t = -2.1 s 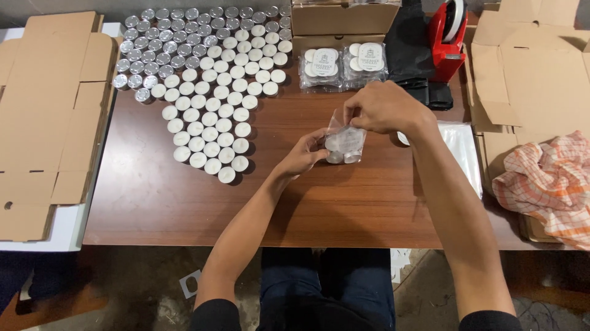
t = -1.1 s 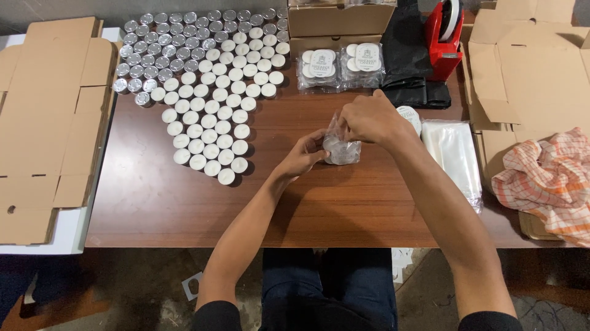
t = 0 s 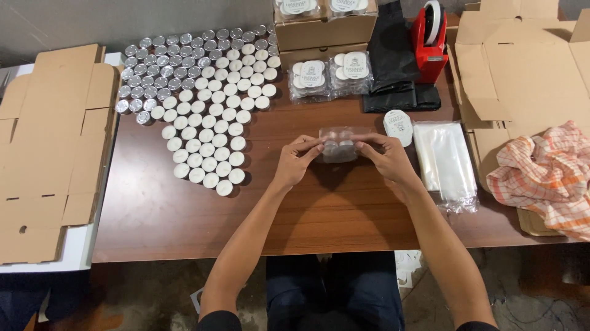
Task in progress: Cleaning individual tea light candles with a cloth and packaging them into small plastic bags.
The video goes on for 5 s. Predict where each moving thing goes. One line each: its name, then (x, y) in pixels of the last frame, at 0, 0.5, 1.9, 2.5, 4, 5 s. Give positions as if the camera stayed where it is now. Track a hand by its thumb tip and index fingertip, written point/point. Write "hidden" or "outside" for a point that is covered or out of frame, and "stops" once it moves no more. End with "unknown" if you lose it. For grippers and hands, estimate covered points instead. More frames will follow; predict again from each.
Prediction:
clear plastic bag of tea lights with a label: (338, 148) (340, 147) (344, 155) (342, 151) (344, 157) (344, 162)
left hand: (325, 147)/(325, 137) (324, 146)/(326, 136) (323, 157)/(323, 156) (324, 149)/(324, 148) (324, 157)/(325, 155) (326, 163)/(329, 139)
right hand: (355, 144)/(349, 139) (357, 144)/(356, 137) (364, 147)/(369, 145) (365, 141)/(363, 138) (367, 147)/(368, 151) (356, 164)/(359, 156)

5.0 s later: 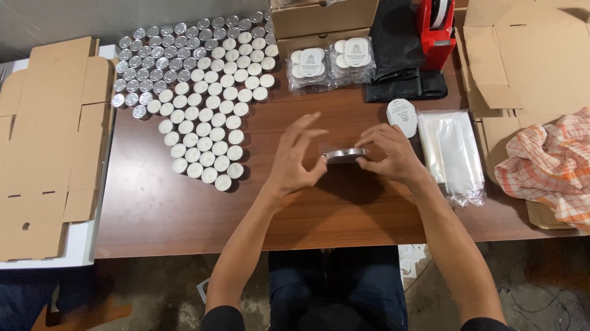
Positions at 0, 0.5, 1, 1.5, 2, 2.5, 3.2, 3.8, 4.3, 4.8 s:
clear plastic bag of tea lights with a label: (343, 154) (339, 155) (343, 143) (333, 139) (326, 138) (347, 149) stops
left hand: (324, 157)/(327, 131) (323, 151)/(325, 144) (324, 140)/(327, 132) (332, 146)/(329, 142) (331, 144)/(325, 138) (336, 151)/(342, 144) stops
right hand: (356, 156)/(359, 148) (353, 158)/(350, 148) (354, 147)/(355, 141) (346, 147)/(345, 150) (349, 144)/(354, 136) (454, 45)/(452, 41) (462, 44)/(448, 37) (449, 36)/(449, 45) (445, 50)/(442, 57) (436, 53)/(441, 54)

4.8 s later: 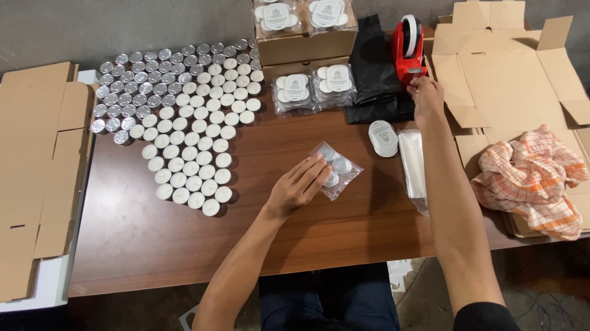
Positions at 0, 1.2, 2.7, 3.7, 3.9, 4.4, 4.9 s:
clear plastic bag of tea lights with a label: (336, 170) (333, 171) (327, 166) (322, 155) stops
left hand: (324, 173)/(331, 167) (326, 174)/(331, 172) (321, 163)/(319, 156) (317, 158)/(313, 155) (318, 158)/(314, 155) (314, 157)/(314, 153) (317, 165)/(317, 156)
right hand: (411, 80)/(416, 80) (343, 161)/(348, 136) (336, 163)/(339, 132) (327, 160)/(331, 162) (325, 160)/(330, 163) (330, 155)/(344, 152) (331, 165)/(332, 148)

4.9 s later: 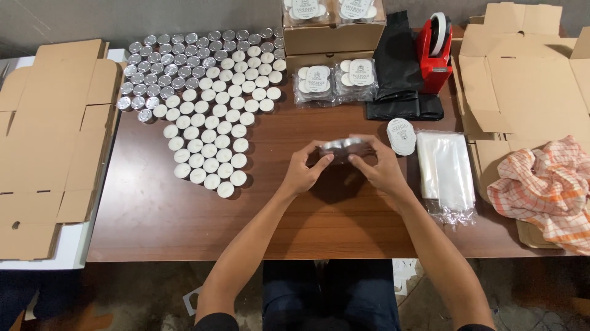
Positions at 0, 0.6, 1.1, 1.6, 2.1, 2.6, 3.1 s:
clear plastic bag of tea lights with a label: (341, 149) (339, 150) (334, 154) (342, 152) (314, 83) (311, 78) (313, 77)
left hand: (333, 157)/(334, 148) (331, 148)/(329, 145) (324, 151)/(327, 141) (317, 146)/(321, 136) (286, 135)/(292, 132) stops
right hand: (347, 157)/(349, 141) (348, 160)/(342, 153) (349, 153)/(356, 134) (350, 153)/(353, 144) (327, 79)/(337, 72) (315, 90)/(319, 76) (314, 106)/(317, 85)

